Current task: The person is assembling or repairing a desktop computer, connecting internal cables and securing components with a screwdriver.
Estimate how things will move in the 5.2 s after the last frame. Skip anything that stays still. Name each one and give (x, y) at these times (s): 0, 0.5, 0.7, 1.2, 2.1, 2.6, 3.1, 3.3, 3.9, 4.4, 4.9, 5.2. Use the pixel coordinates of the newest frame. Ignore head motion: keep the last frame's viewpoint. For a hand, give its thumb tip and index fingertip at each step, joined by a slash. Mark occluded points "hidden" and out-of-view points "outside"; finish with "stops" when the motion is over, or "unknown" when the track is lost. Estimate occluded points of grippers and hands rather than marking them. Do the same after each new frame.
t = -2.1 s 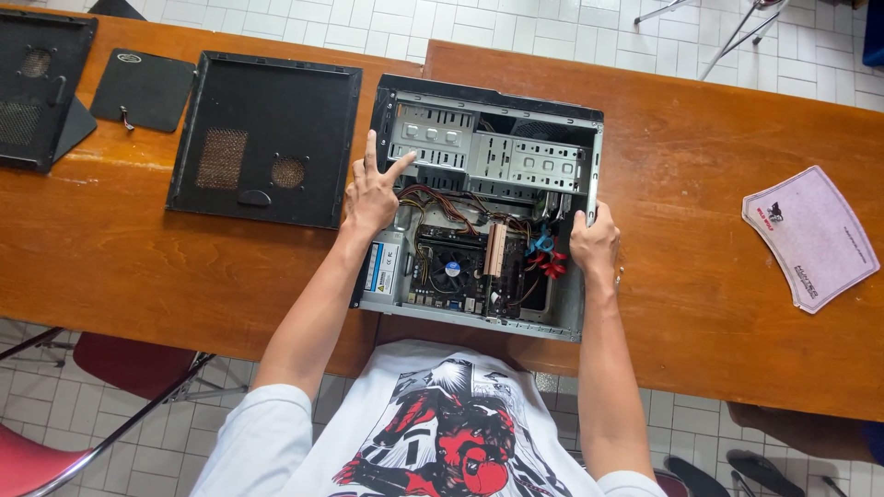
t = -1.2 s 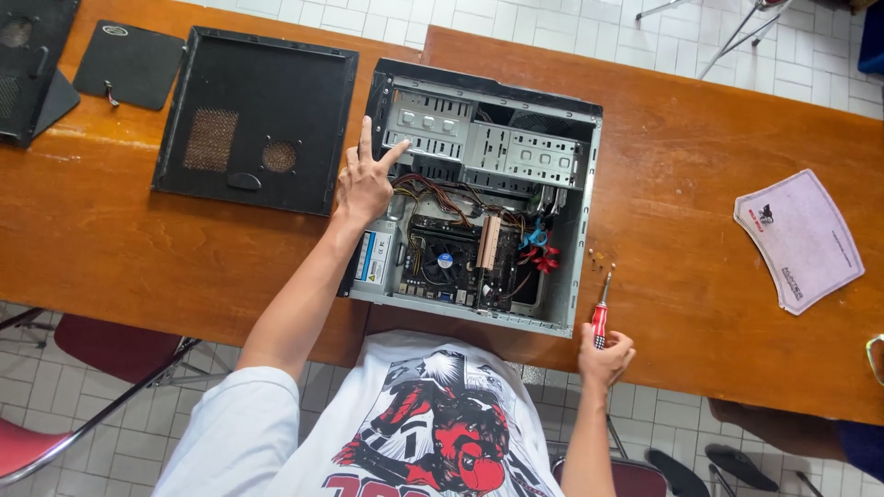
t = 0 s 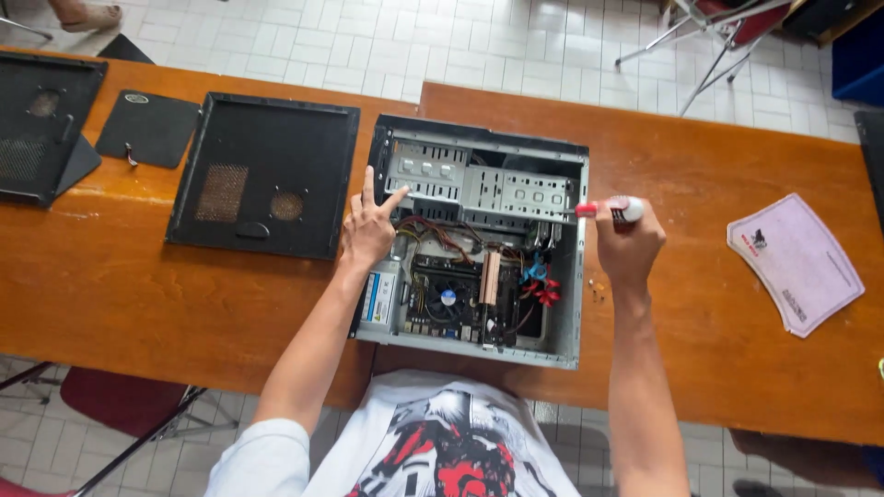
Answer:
red and white screwdriver: (597, 210) (585, 194) (584, 194) (583, 193) (552, 218) (540, 237) (538, 239) (543, 227) (573, 187) stops
right hand: (604, 198)/(618, 206) (592, 185)/(605, 193) (590, 185)/(603, 191) (587, 184)/(601, 191) (541, 229)/(562, 216) (527, 252)/(548, 230) (523, 260)/(541, 233) (530, 244)/(549, 226) (578, 193)/(582, 170) (573, 185)/(579, 162) stops

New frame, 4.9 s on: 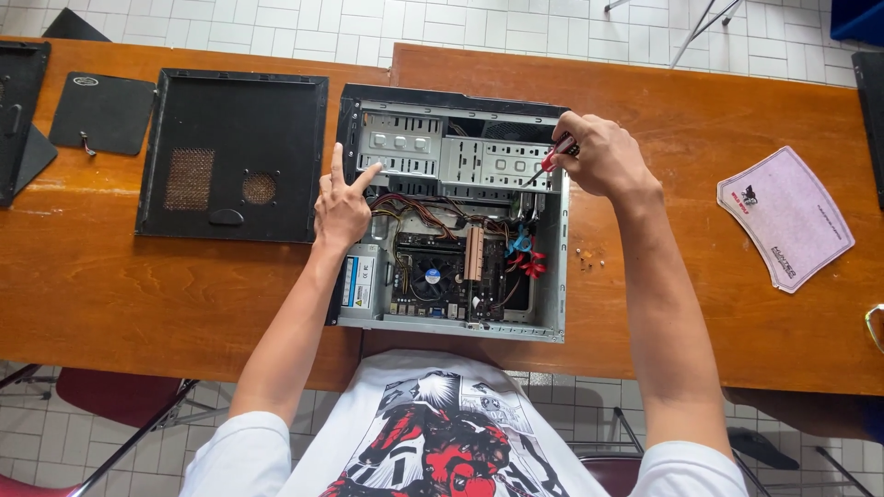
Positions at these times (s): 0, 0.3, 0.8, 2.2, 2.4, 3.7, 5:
red and white screwdriver: (551, 162) (549, 161) (551, 157) (550, 159) (554, 151) (555, 130) (552, 131)
right hand: (557, 159)/(557, 140) (554, 158)/(551, 141) (557, 158)/(552, 143) (551, 160)/(555, 139) (554, 152)/(561, 130) (555, 130)/(564, 108) (554, 120)/(574, 105)

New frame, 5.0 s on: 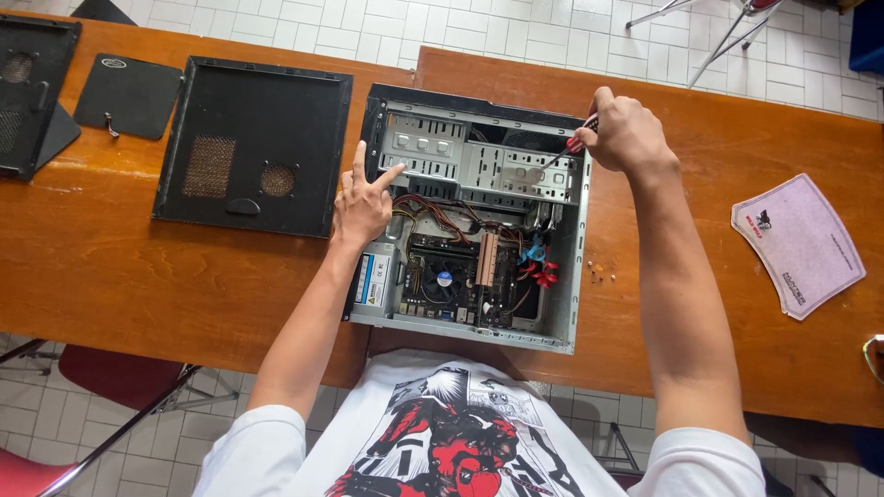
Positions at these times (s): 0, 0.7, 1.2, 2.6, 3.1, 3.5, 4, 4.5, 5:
red and white screwdriver: (576, 142) (574, 137) (578, 139) (576, 140) (576, 144) (584, 141) (597, 139) stops
right hand: (579, 132)/(600, 118) (570, 129)/(586, 113) (575, 127)/(593, 115) (576, 135)/(594, 116) (574, 136)/(593, 117) (585, 140)/(603, 123) (599, 136)/(619, 119) (597, 145)/(607, 126) (598, 141)/(605, 121)

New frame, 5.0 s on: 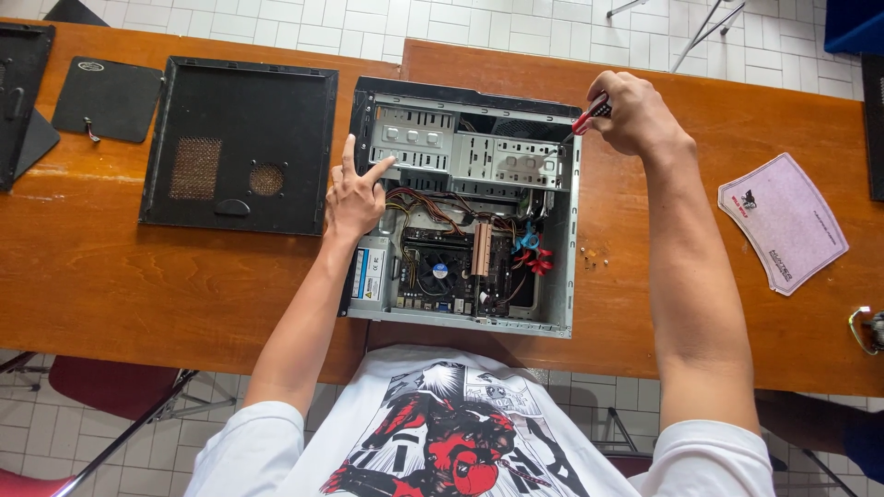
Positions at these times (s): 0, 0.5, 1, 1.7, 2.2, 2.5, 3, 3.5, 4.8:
red and white screwdriver: (583, 121) (581, 128) (578, 126) (580, 125) (578, 127) (581, 154) (585, 162) (574, 161) (576, 157)
right hand: (586, 124)/(593, 104) (577, 127)/(602, 107) (573, 115)/(602, 99) (573, 123)/(606, 99) (577, 125)/(602, 101) (586, 154)/(602, 132) (590, 165)/(603, 142) (565, 153)/(594, 132) (578, 155)/(583, 135)

